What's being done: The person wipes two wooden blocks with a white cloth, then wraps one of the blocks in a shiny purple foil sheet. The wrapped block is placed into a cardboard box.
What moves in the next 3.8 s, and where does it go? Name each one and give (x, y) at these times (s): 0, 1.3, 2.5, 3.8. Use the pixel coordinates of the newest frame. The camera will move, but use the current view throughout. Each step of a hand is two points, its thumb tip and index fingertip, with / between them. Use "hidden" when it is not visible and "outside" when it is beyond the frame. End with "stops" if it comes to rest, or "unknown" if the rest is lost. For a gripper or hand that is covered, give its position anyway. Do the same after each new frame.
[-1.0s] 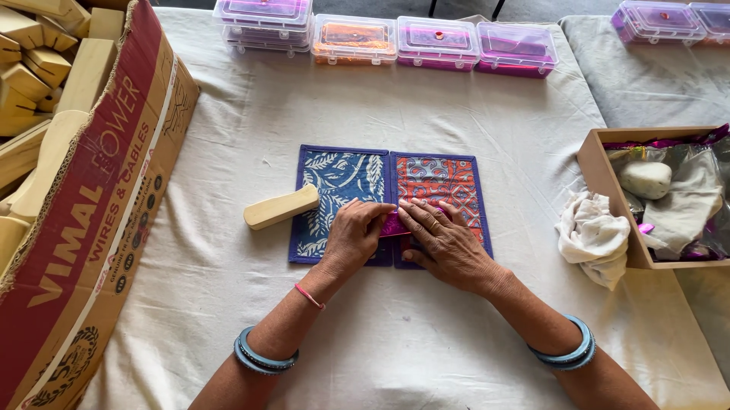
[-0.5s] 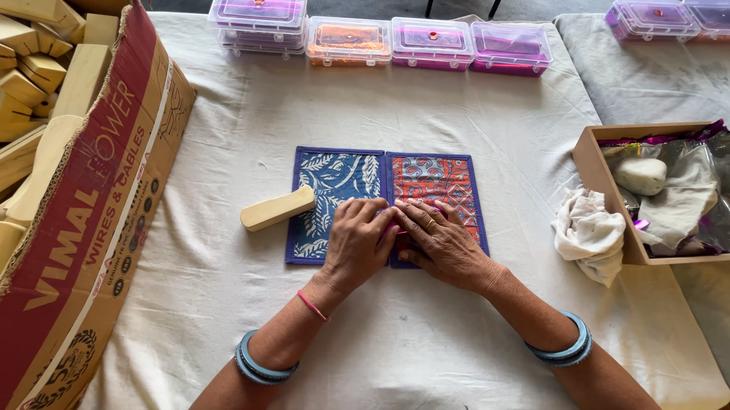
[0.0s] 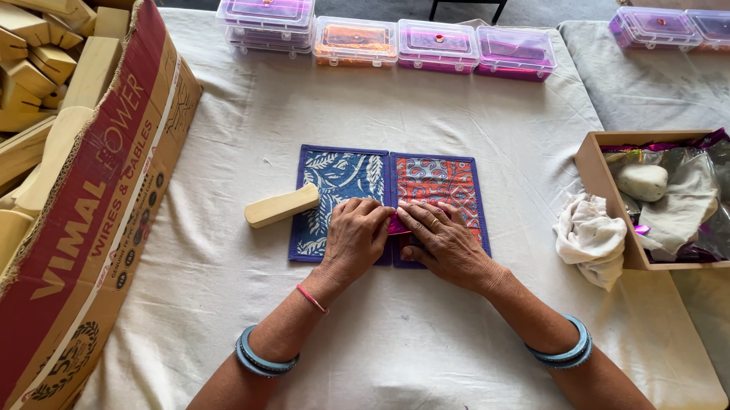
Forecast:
right hand: (403, 253)/(398, 210) (403, 251)/(397, 211) (401, 253)/(395, 212) (417, 246)/(406, 218)

